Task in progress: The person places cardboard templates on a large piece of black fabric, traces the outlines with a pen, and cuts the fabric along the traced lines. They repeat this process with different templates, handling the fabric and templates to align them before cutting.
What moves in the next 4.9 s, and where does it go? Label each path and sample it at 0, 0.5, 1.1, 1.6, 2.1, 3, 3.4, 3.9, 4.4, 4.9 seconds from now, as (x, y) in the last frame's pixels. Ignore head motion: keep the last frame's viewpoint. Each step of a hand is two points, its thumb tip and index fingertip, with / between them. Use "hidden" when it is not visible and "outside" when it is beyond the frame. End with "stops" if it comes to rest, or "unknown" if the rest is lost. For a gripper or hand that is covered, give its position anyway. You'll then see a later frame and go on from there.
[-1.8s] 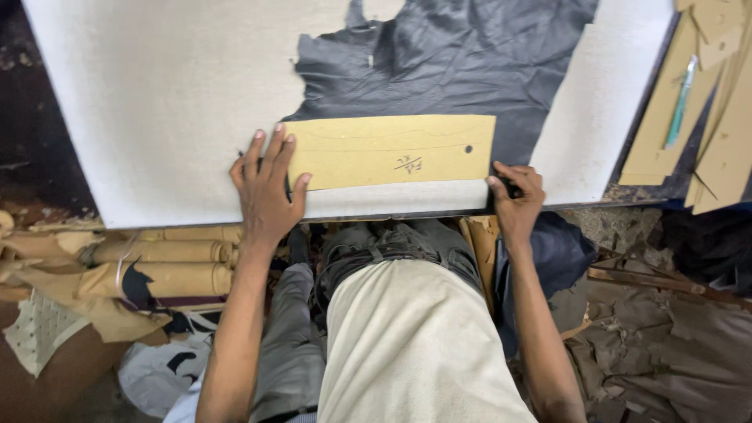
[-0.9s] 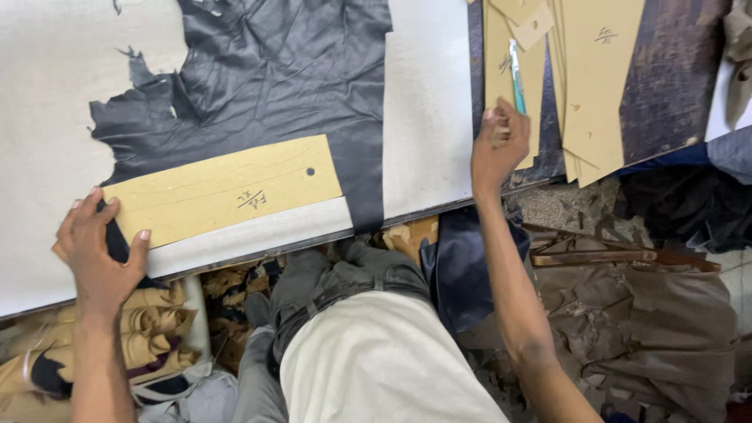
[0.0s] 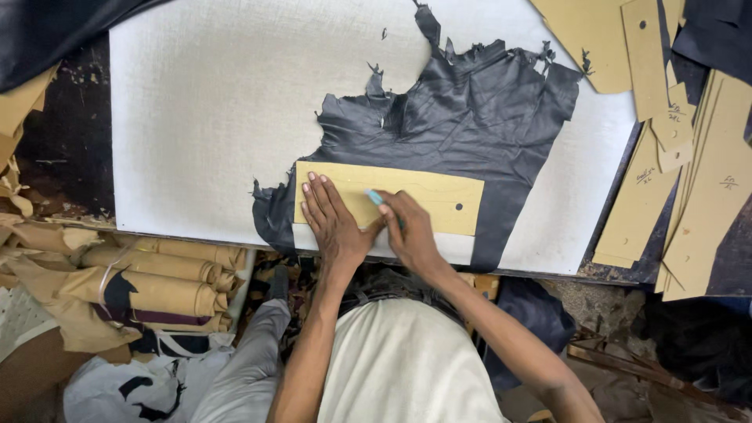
teal craft knife: (385, 208) (538, 189) (513, 203) (684, 231) outside (702, 283) (595, 256) (461, 222) (463, 223) (454, 226)
rectangular cardboard template: (390, 199) (390, 199) (394, 202) (648, 117) (621, 98) stops
curved cardboard template: (713, 188) (713, 188) (713, 188) (713, 188) outside (689, 206) (407, 195) (387, 177) (395, 171) (386, 179)
black leather hide: (441, 135) (441, 135) (441, 135) (441, 135) (441, 135) (441, 135) (441, 135) (441, 135) (411, 94) (408, 97)
left hand: (386, 219)/(318, 180) (391, 219)/(318, 181) (394, 222)/(325, 183) (376, 210)/(343, 177) (444, 234)/(441, 200) (355, 220)/(352, 204) (275, 226)/(268, 202) (283, 225)/(272, 214) (250, 221)/(226, 215) (253, 215)/(244, 205)
right hand: (389, 207)/(385, 194) (523, 187)/(533, 173) (480, 200)/(497, 195) (692, 206)/(678, 207) outside (695, 256)/(699, 247) (432, 243)/(428, 241) (441, 226)/(452, 200) stops

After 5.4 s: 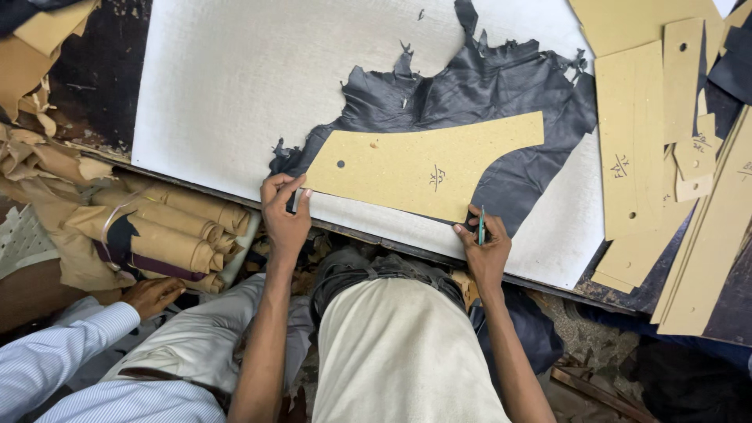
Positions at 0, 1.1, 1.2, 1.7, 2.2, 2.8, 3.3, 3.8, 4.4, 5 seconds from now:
teal craft knife: (482, 227) (486, 228) (486, 227) (503, 227) (334, 137) (344, 118) (352, 101) (409, 142) (610, 104) (557, 128)
left hand: (309, 193)/(304, 177) (314, 190)/(310, 180) (313, 191)/(311, 181) (339, 205)/(331, 175) (399, 230)/(378, 179) (393, 230)/(381, 170) (399, 231)/(384, 170) (405, 228)/(394, 181) (429, 197)/(431, 172) (477, 161)/(539, 125)
right hand: (454, 228)/(469, 207) (459, 223)/(474, 209) (460, 223)/(474, 208) (506, 199)/(499, 188) (333, 186)/(300, 175) (372, 141)/(349, 135) (384, 88)/(354, 84) (397, 163)/(381, 137) (591, 119)/(576, 103) (555, 138)/(556, 129)

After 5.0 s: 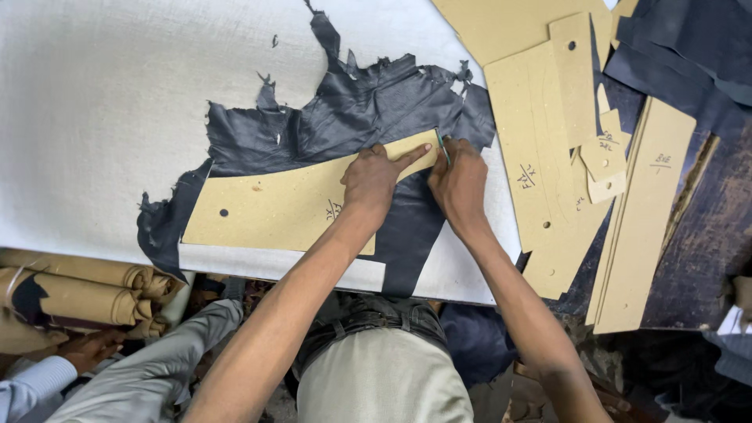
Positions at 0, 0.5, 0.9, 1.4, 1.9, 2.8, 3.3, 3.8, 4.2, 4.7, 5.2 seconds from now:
teal craft knife: (445, 149) (446, 186) (436, 175) (368, 220) (368, 282) (393, 255) (406, 240) (508, 164) (420, 112) (389, 268) (383, 296)
curved cardboard template: (308, 207) (308, 207) (308, 207) (308, 207) (308, 207) (308, 207) (308, 207) (309, 255) (284, 319) (274, 345) (233, 264)
curved black leather panel: hidden hidden hidden hidden hidden hidden hidden (300, 200) (299, 195) (291, 230) (286, 244)
left hand: (371, 192)/(428, 147) (377, 182)/(437, 158) (374, 178)/(430, 156) (390, 165)/(422, 157) (365, 167)/(412, 143) (231, 191)/(265, 166) (237, 214)/(259, 155) (241, 260)/(229, 233) (230, 306)/(233, 299) (233, 306)/(223, 271) (202, 257)/(218, 249)
right hand: (444, 162)/(445, 150) (445, 191)/(448, 187) (430, 176)/(427, 184) (364, 215)/(370, 213) (364, 281)/(369, 268) (204, 266)/(178, 240) (389, 254)/(366, 225) (494, 173)/(491, 169) (397, 149)/(426, 120) (383, 283)/(383, 274) (362, 308)/(366, 283)

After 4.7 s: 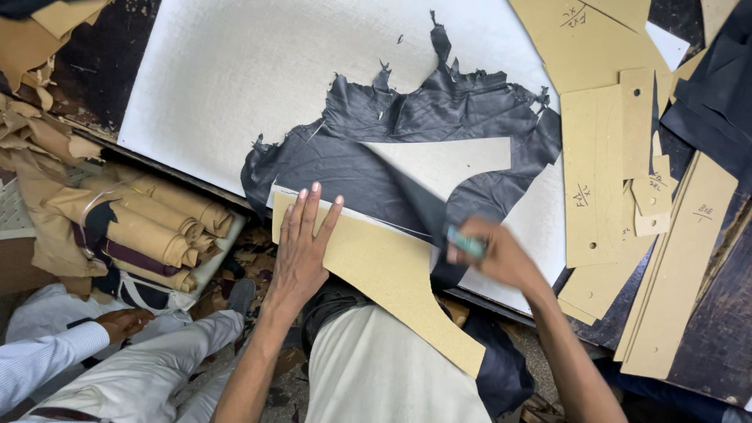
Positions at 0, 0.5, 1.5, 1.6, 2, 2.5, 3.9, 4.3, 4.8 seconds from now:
teal craft knife: (465, 243) (451, 269) (400, 167) (392, 218) (490, 284) (493, 285) (506, 197) (504, 204) (519, 213)
curved cardboard template: (378, 270) (360, 197) outside outside hidden hidden hidden hidden hidden
black leather hide: (429, 120) (429, 120) (429, 120) (429, 120) (429, 120) (474, 113) (372, 157) (347, 153) (350, 147)
curved black leather panel: (388, 194) (377, 206) (584, 33) stops
small black leather scrap: hidden (245, 167) (262, 127) (258, 122) hidden hidden hidden hidden hidden
left hand: (329, 243)/(337, 207) (328, 189)/(344, 185) (273, 135)/(264, 142) (266, 142)/(259, 146) (274, 272)/(273, 264) (564, 142)/(568, 109) (295, 94)/(273, 75) (271, 78)/(279, 76) (340, 132)/(332, 90)
right hand: (456, 255)/(458, 248) (431, 275)/(435, 257) (405, 174)/(407, 161) (399, 220)/(402, 209) (475, 270)/(480, 279) (478, 278)/(487, 280) (485, 208)/(499, 208) (479, 211)/(492, 218) (491, 217)/(503, 226)

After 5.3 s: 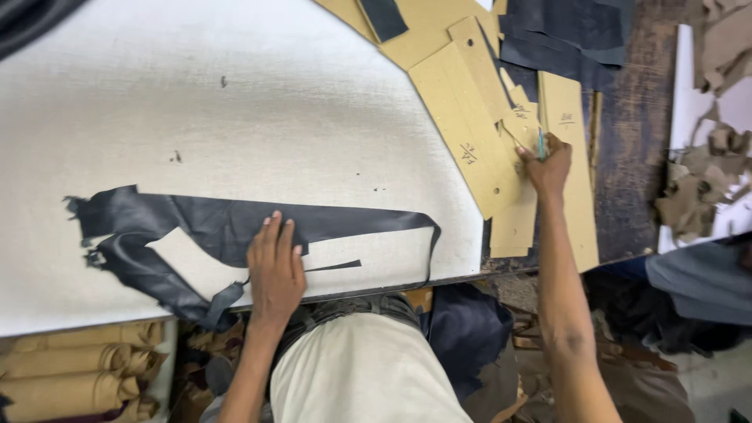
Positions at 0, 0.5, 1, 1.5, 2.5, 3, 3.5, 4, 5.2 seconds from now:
teal craft knife: (542, 145) (593, 146) (360, 267) (393, 227) (372, 225) (273, 195) (329, 147) (297, 234) (269, 238)
black leather hide: (229, 229) (229, 229) (229, 229) (229, 229) (229, 229) (211, 219) (192, 217) (167, 201) (200, 238)
small tapered cardboard template: (525, 132) (545, 117) (354, 231) (314, 233) (300, 216) (304, 209) (324, 187) (221, 223) (186, 207)
small pentagonal cardboard template: (521, 118) (522, 121) (509, 128) stops
left hand: (294, 245)/(285, 219) (294, 251)/(289, 233) (326, 264)/(321, 242) (270, 248)/(261, 223) (256, 243)/(245, 222) (175, 213)/(173, 196) (96, 184)/(73, 185) (88, 185)/(75, 188) (104, 214)/(108, 204)
right hand: (521, 149)/(548, 141) (561, 145)/(567, 143) (360, 255)/(356, 268) (365, 228)/(367, 223) (355, 225)/(359, 209) (273, 223)/(272, 183) (308, 168)/(327, 164) (256, 233)/(278, 215) (244, 235)/(251, 214)

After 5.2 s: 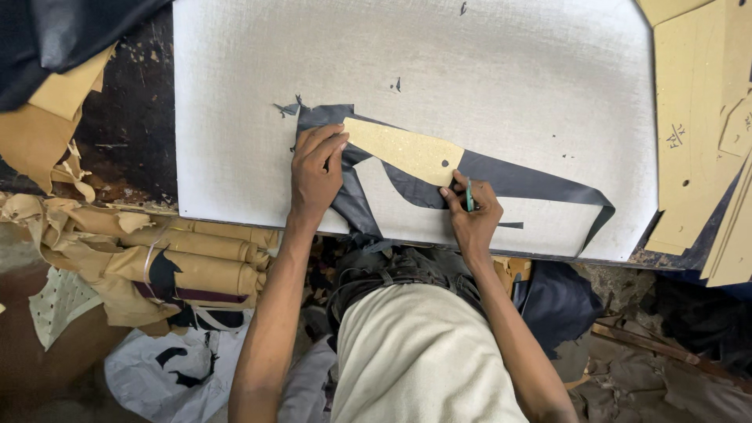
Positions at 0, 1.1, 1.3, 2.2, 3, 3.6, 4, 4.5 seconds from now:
teal craft knife: (469, 197) (455, 198) (461, 198) (389, 119) (454, 186) (425, 243) (341, 169) (319, 150)
black leather hide: (417, 186) (413, 191) (414, 190) (451, 182) stops
left hand: (340, 142)/(345, 133) (340, 146)/(347, 138) (343, 145)/(351, 137) (399, 209)/(388, 155) (392, 212)/(411, 165) (378, 205)/(417, 176) (350, 136)/(413, 157) (346, 123)/(407, 141)
right hand: (444, 189)/(456, 170) (441, 196)/(452, 181) (446, 195)/(457, 180) (354, 128)/(348, 102) (453, 192)/(459, 177) (422, 246)/(429, 233) (336, 171)/(345, 150) (315, 143)/(325, 129)

